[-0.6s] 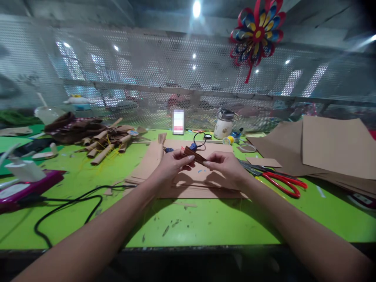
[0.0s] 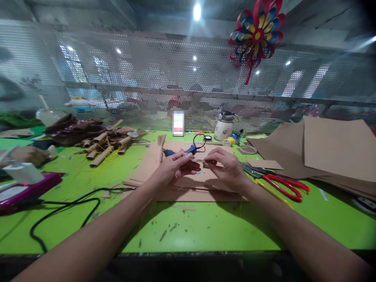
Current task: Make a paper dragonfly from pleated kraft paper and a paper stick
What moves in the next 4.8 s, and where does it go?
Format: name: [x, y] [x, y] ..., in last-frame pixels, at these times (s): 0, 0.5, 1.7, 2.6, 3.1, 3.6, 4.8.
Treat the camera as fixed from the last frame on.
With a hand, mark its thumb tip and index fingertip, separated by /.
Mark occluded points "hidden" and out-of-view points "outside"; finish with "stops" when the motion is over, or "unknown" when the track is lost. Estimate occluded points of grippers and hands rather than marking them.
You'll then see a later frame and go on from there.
pleated kraft paper piece: [199, 161] [198, 160] [199, 160] [200, 166] [200, 168] [197, 167] [205, 174]
left hand: [193, 155]/[196, 159] [193, 158]/[196, 161] [195, 161]/[195, 158] [200, 171]/[199, 160] [199, 172]/[200, 160] [200, 173]/[201, 158] [201, 178]/[203, 175]
right hand: [207, 163]/[203, 164] [208, 160]/[206, 162] [206, 163]/[205, 157] [206, 163]/[206, 166] [204, 165]/[205, 170] [201, 170]/[203, 175] [211, 155]/[212, 162]

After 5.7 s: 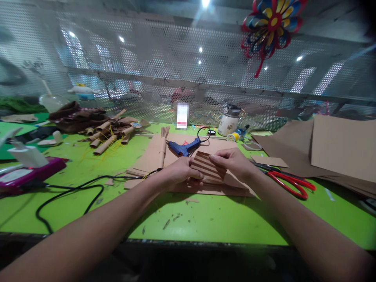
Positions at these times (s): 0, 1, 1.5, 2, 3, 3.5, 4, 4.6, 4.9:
pleated kraft paper piece: [208, 166] [203, 174] [199, 167] [196, 163] [206, 165] [205, 160] [201, 155] [211, 162] [211, 162]
left hand: [205, 179]/[206, 174] [204, 155]/[197, 164] [194, 149]/[189, 157] [188, 145]/[184, 154] [190, 155]/[186, 159] [201, 156]/[200, 159] [207, 158]/[207, 159] [211, 168]/[210, 166] [212, 170]/[213, 166]
right hand: [211, 157]/[214, 167] [205, 163]/[213, 172] [202, 174]/[198, 167] [202, 175]/[202, 173] [226, 156]/[227, 158] [221, 154]/[221, 158] [210, 160]/[205, 163] [215, 151]/[217, 161] [213, 158]/[212, 164]

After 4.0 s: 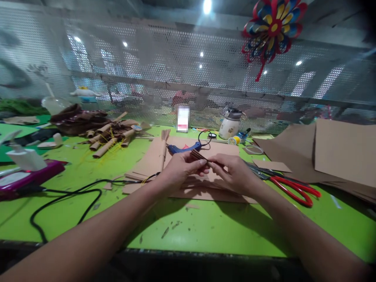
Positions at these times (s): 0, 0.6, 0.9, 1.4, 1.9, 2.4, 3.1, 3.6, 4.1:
pleated kraft paper piece: [201, 159] [212, 167] stops
left hand: [208, 163]/[208, 163] [213, 173]/[212, 171] [213, 176]/[214, 171] [214, 179]/[214, 176] [213, 178]/[213, 177] [211, 180]/[211, 180] [215, 180]/[214, 180] [216, 177]/[216, 176] [215, 176]/[215, 176]
right hand: [211, 165]/[206, 167] [216, 156]/[218, 166] [215, 163]/[213, 169] [217, 162]/[212, 166] [216, 165]/[209, 166] [217, 165]/[215, 169] [213, 162]/[215, 167] [211, 163]/[216, 167] [210, 164]/[214, 167]

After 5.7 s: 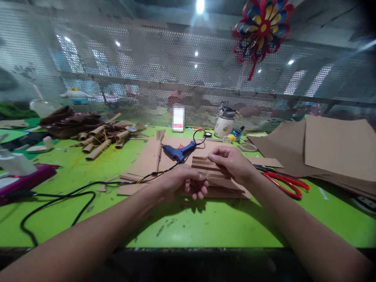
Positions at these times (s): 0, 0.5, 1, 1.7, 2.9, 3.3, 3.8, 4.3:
pleated kraft paper piece: [207, 169] [208, 169] [196, 161] [203, 158] [201, 162] [201, 161] [197, 157] [197, 157]
left hand: [205, 179]/[208, 187] [207, 172]/[207, 179] [194, 166]/[197, 170] [205, 179]/[204, 175] [194, 157]/[186, 161] [193, 156]/[186, 161] [188, 152]/[189, 155] [189, 154]/[191, 157]
right hand: [208, 156]/[211, 159] [207, 157]/[210, 160] [205, 163]/[205, 161] [204, 161]/[209, 167] [210, 160]/[213, 164] [211, 155]/[215, 159] [208, 159]/[205, 146] [210, 158]/[207, 149]

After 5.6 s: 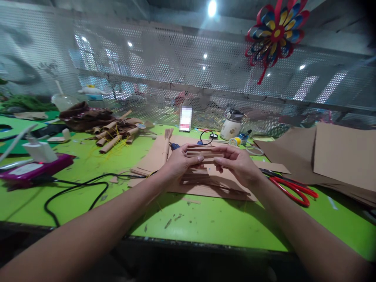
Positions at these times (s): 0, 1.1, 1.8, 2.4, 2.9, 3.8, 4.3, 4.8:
pleated kraft paper piece: [206, 154] [210, 163] [206, 158] [202, 156] [202, 153] [200, 150] stops
left hand: [205, 158]/[202, 148] [213, 170]/[207, 152] [200, 153]/[198, 157] [195, 146]/[192, 152] [194, 143]/[198, 147] [200, 155]/[199, 150] [199, 154]/[199, 151] [197, 154]/[198, 151]

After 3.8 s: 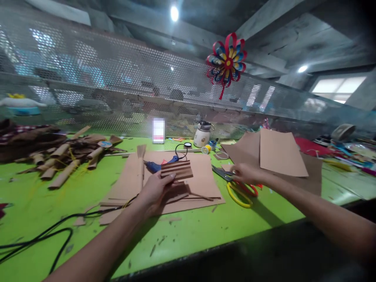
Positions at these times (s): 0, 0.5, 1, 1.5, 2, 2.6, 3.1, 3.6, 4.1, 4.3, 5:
pleated kraft paper piece: [177, 171] [177, 172] [176, 172] [185, 175] [177, 174] [185, 176] [184, 173] [181, 172] [174, 164] stops
scissors with red and yellow handles: [235, 183] [235, 183] [234, 184] [235, 184] [235, 184] [235, 183] [236, 185] [241, 186] [193, 197] stops

